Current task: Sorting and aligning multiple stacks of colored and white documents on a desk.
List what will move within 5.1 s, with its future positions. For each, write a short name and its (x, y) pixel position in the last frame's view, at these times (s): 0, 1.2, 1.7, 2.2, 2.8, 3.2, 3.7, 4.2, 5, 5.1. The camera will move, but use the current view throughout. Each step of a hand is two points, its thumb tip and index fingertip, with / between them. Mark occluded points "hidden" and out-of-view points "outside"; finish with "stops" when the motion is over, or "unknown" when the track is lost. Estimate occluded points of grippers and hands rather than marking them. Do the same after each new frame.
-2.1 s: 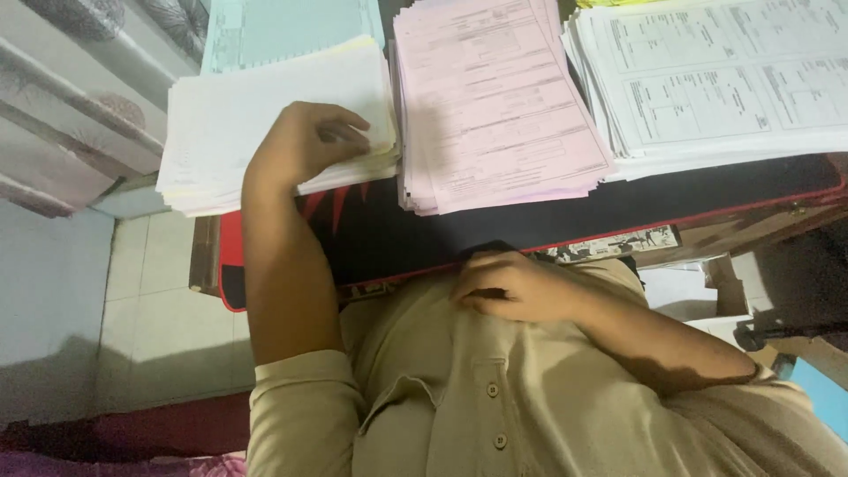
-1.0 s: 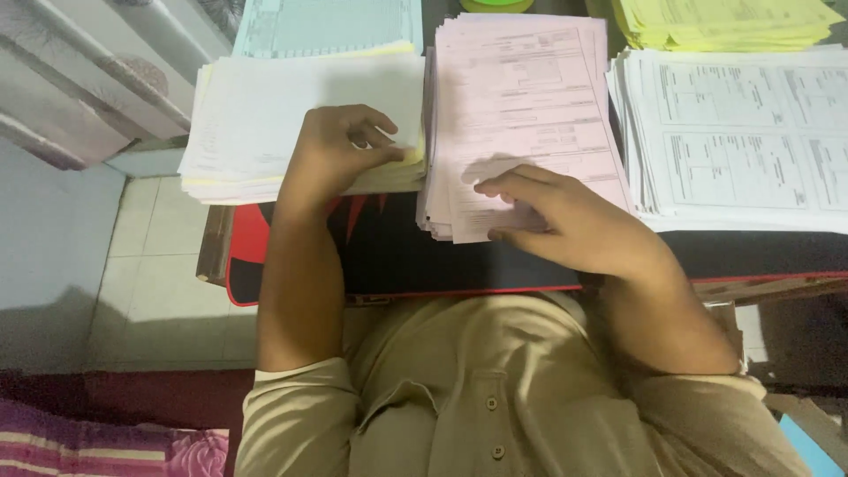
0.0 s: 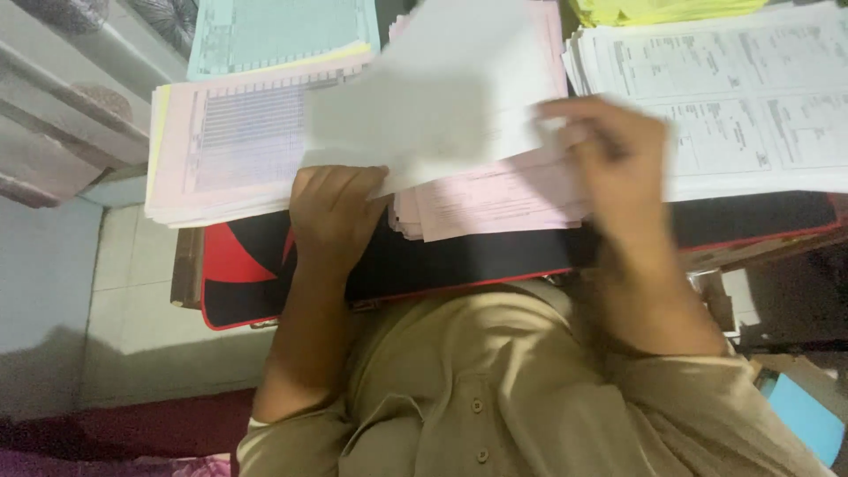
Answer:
mostly blank white sheet: (431, 106) (736, 97) stops
pink sheet with blue grid: (258, 143) (258, 143) (258, 143) (258, 133) (463, 109) (479, 118) (471, 120) (477, 109) (485, 108) (485, 108)
left hand: (392, 173)/(383, 171) (369, 151)/(362, 144) (383, 179)/(376, 157) (340, 115)/(338, 104) (435, 193)/(450, 162) (475, 162)/(480, 93) (506, 180)/(530, 120) (417, 135)/(415, 106) (370, 167)/(371, 143) (366, 159)/(371, 146)
right hand: (569, 126)/(543, 118) (738, 119)/(732, 124) (706, 141)/(693, 135) (528, 214)/(526, 207) (631, 102)/(594, 86) (510, 203)/(525, 135) (537, 196)/(570, 115) (563, 169)/(546, 142) (681, 157)/(668, 143) (678, 155)/(665, 143)

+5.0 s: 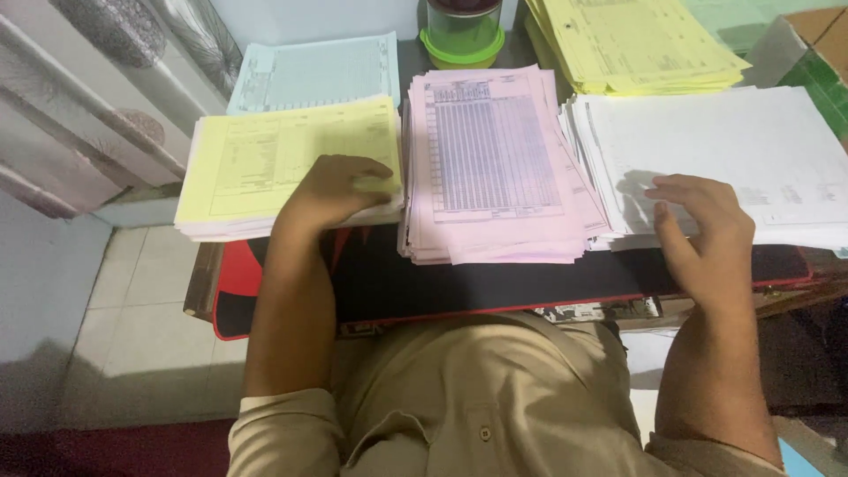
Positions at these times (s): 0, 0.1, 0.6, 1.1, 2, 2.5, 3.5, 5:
yellow printed form: (289, 159) (289, 159) (289, 159) (283, 144) (298, 136) (310, 145) outside (655, 58)
white sheet with dense grid: hidden hidden hidden hidden hidden (207, 122) (207, 122) (294, 127)
left hand: (387, 198)/(389, 178) (384, 190)/(389, 180) (369, 182)/(377, 181) (386, 179)/(381, 181) (388, 151)/(385, 157) (382, 151)/(386, 152) (382, 186)/(378, 167) (371, 176)/(378, 165)
right hand: (663, 207)/(652, 194) (661, 205)/(650, 194) (646, 246)/(645, 227) (632, 231)/(640, 226) (646, 242)/(640, 231) (664, 279)/(659, 269) (733, 32)/(712, 18) (517, 241)/(500, 222)

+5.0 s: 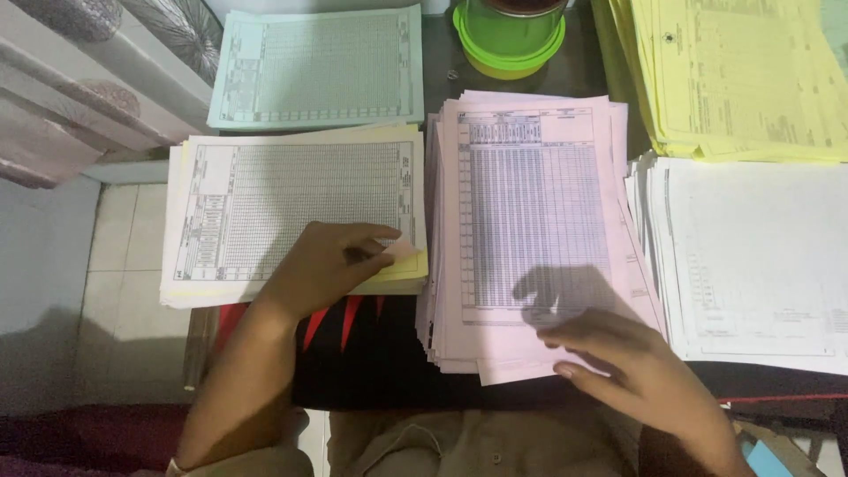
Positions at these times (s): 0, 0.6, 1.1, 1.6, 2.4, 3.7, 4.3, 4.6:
pink sheet with blue grid: (537, 223) (537, 223) (537, 223) (537, 223) (537, 223) (541, 293) (546, 333) (550, 364)
white sheet with dense grid: (298, 212) (305, 235) (302, 238) (474, 279) (794, 246) (805, 272) stops
left hand: (391, 258)/(398, 233) (410, 279)/(390, 261) (413, 242)/(396, 245) (474, 369)/(448, 333) (412, 287)/(401, 241) (449, 316)/(444, 285) (444, 307)/(443, 278) (447, 316)/(448, 283)
right hand: (559, 371)/(541, 342) (558, 369)/(533, 339) (560, 375)/(536, 340) (613, 399)/(564, 321) outside (621, 394)/(638, 335) (595, 397)/(606, 344) (592, 389)/(612, 336)

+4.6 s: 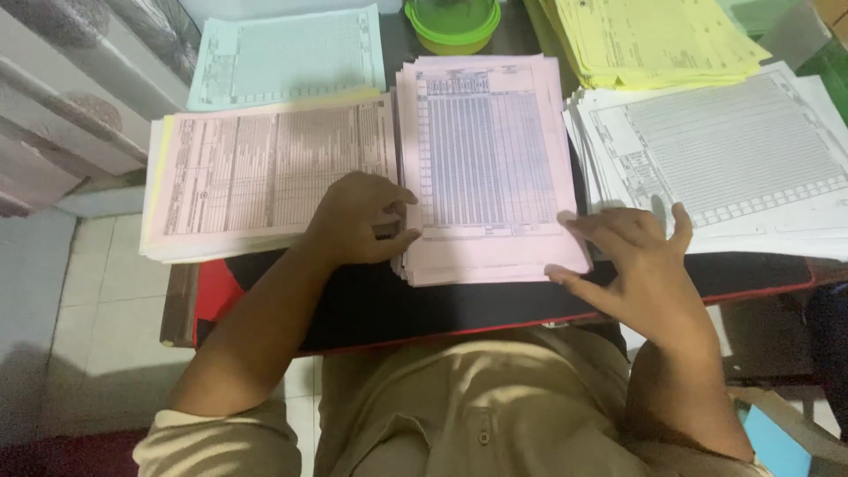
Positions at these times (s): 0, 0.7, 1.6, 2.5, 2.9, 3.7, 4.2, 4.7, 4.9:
pink sheet with blue grid: (486, 156) (491, 181) (491, 181) (491, 181) (491, 181) hidden hidden hidden hidden
pink checklist form: (276, 170) (274, 169) (433, 187) (507, 176) (505, 158) (491, 168) stops
yellow printed form: hidden (264, 171) (264, 171) (264, 171) (264, 171) (264, 171) (259, 174) (260, 170) (282, 174)
left hand: (417, 232)/(416, 205) (353, 198)/(361, 184) (479, 171)/(449, 84) (420, 165)/(414, 145) (419, 168)/(419, 145) (386, 206)/(370, 176) (369, 188)/(381, 171) (347, 137)/(351, 118) (389, 143)/(396, 127)
right hand: (553, 277)/(565, 228) (555, 270)/(555, 247) (456, 296)/(451, 234) (588, 164)/(578, 150) (587, 152)/(572, 123) (485, 247)/(486, 217) (477, 258)/(486, 220) (485, 255)/(486, 216) (478, 249)/(474, 197)

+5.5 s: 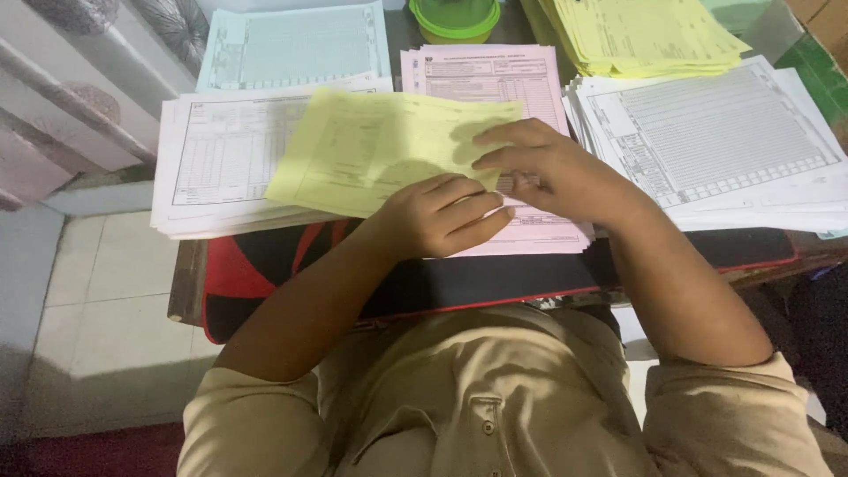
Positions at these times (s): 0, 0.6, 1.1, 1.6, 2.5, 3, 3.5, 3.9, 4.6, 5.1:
yellow printed form: (395, 152) (612, 10) (643, 16) (684, 71) stops
white form with bordered table: (252, 156) (252, 156) (252, 156) (252, 156) (283, 161) (305, 148) (424, 155) (580, 137) (623, 161) (624, 157)
left hand: (492, 209)/(511, 213) (402, 130)/(406, 104) (401, 139)/(400, 139) (401, 177)/(390, 140) (378, 170)/(368, 151) (384, 116)/(353, 153) (465, 188)/(476, 194) (450, 179)/(451, 180) (445, 181)/(435, 178) (451, 180)/(423, 196)
right hand: (508, 175)/(476, 164) (704, 20)/outside (635, 71)/(615, 56) (625, 91)/(639, 37) (502, 260)/(498, 237) (523, 238)/(516, 235) (523, 225)/(498, 181) (715, 165)/(695, 156) (751, 147)/(767, 119) (747, 167)/(751, 148)

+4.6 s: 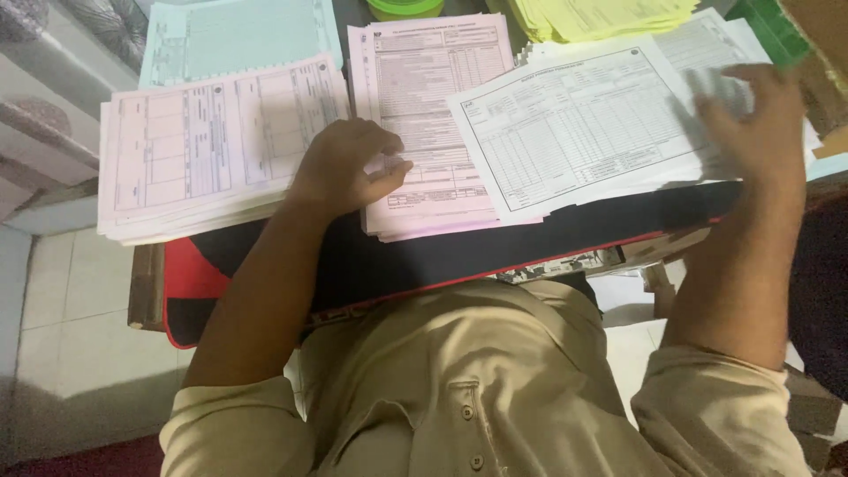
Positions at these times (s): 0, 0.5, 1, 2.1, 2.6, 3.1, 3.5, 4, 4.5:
white form with bordered table: (583, 127) (583, 123) (583, 118) (664, 104) stops
left hand: (401, 162)/(391, 160) (404, 159)/(377, 178) (399, 154)/(360, 175) (380, 131)/(370, 127) (378, 117)/(368, 119) (352, 123)/(353, 118) (340, 171)/(337, 152) (341, 156)/(331, 136) (344, 171)/(337, 142)
right hand: (705, 103)/(719, 73) (701, 123)/(705, 103) (562, 206)/(556, 188) (621, 187)/(615, 159) (587, 221)/(583, 209) (555, 266)/(544, 260) (480, 231)/(477, 200) (552, 123)/(559, 162) (475, 215)/(470, 159)

